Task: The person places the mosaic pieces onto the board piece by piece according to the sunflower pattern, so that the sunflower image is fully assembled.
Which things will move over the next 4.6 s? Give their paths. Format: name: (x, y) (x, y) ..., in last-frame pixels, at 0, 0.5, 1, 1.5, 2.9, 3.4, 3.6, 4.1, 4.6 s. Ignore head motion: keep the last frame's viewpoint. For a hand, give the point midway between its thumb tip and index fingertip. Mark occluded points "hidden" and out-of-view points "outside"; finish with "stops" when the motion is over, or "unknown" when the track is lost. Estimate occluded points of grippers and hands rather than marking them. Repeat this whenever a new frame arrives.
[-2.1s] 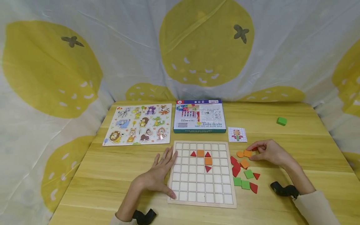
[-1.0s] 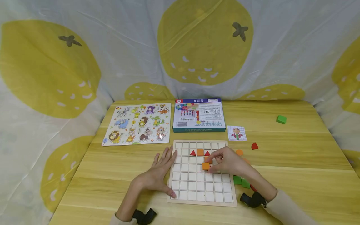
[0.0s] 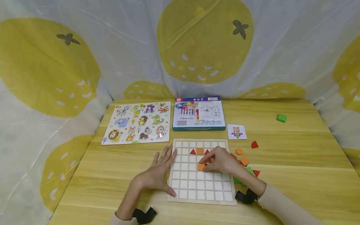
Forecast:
orange round tile: (239, 151) (239, 151) (239, 151) (239, 151) (240, 151) (228, 151) (210, 156) (202, 158) (200, 159)
right hand: (198, 168) (200, 165) (206, 166) (205, 167) (237, 152) (224, 154) (208, 157) (197, 159) (196, 160)

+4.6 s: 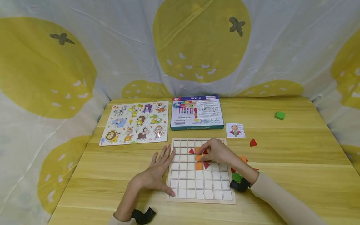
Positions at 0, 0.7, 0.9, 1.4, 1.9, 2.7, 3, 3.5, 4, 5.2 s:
orange square tile: (244, 159) (244, 159) (243, 159) (242, 155) (242, 152) (241, 152) (243, 151) stops
red triangle tile: (255, 171) (255, 171) (255, 171) (255, 171) (255, 171) (255, 171) (255, 171) (255, 171) (251, 161) (250, 160)
right hand: (194, 159) (226, 154) (234, 158) (237, 157) (232, 155) (232, 156) (238, 155) (249, 159) (248, 164) (248, 163)

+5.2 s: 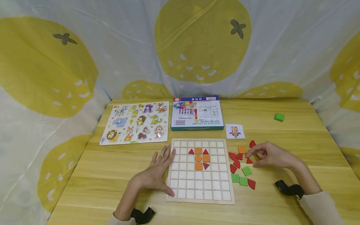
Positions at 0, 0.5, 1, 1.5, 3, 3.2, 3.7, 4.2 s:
red triangle tile: (249, 161) (249, 162) (249, 161) (223, 159) (191, 165) stops
right hand: (247, 163) (248, 165) (248, 163) (221, 161) (187, 167) (187, 166) (205, 154) (235, 148)

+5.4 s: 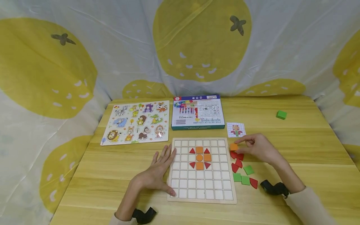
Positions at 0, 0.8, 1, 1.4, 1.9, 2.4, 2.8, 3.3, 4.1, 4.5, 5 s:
orange square tile: (234, 147) (192, 158) stops
right hand: (232, 148) (190, 160) (188, 159) (187, 158) (186, 160) (187, 158) (188, 157) (215, 153) (236, 159) stops

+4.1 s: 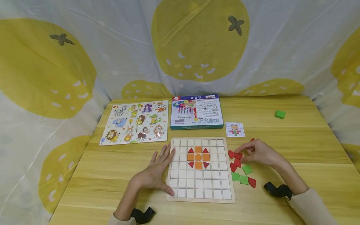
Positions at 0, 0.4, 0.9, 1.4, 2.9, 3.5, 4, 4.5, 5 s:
green square tile: (247, 169) (247, 169) (247, 169) (247, 169) (246, 161) (225, 164) (201, 173) stops
right hand: (234, 159) (236, 158) (235, 158) (238, 165) (244, 163) (224, 166) (199, 176) (197, 176) (195, 176)

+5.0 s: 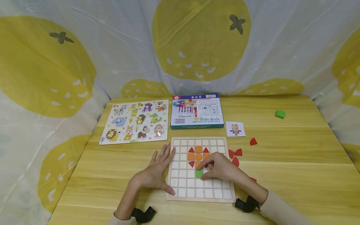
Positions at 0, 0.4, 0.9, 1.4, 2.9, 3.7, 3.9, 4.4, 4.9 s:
green square tile: (236, 177) (236, 177) (237, 177) (239, 170) (210, 175) (201, 183) stops
red quarter-circle tile: (236, 161) (236, 161) (236, 161) (237, 156) (238, 154) stops
red quarter-circle tile: (233, 167) (233, 167) (233, 167) (233, 161) (232, 156) stops
right hand: (196, 175) (211, 162) (233, 175) (236, 170) (209, 176) (198, 186) (197, 186) (196, 185) (199, 178)

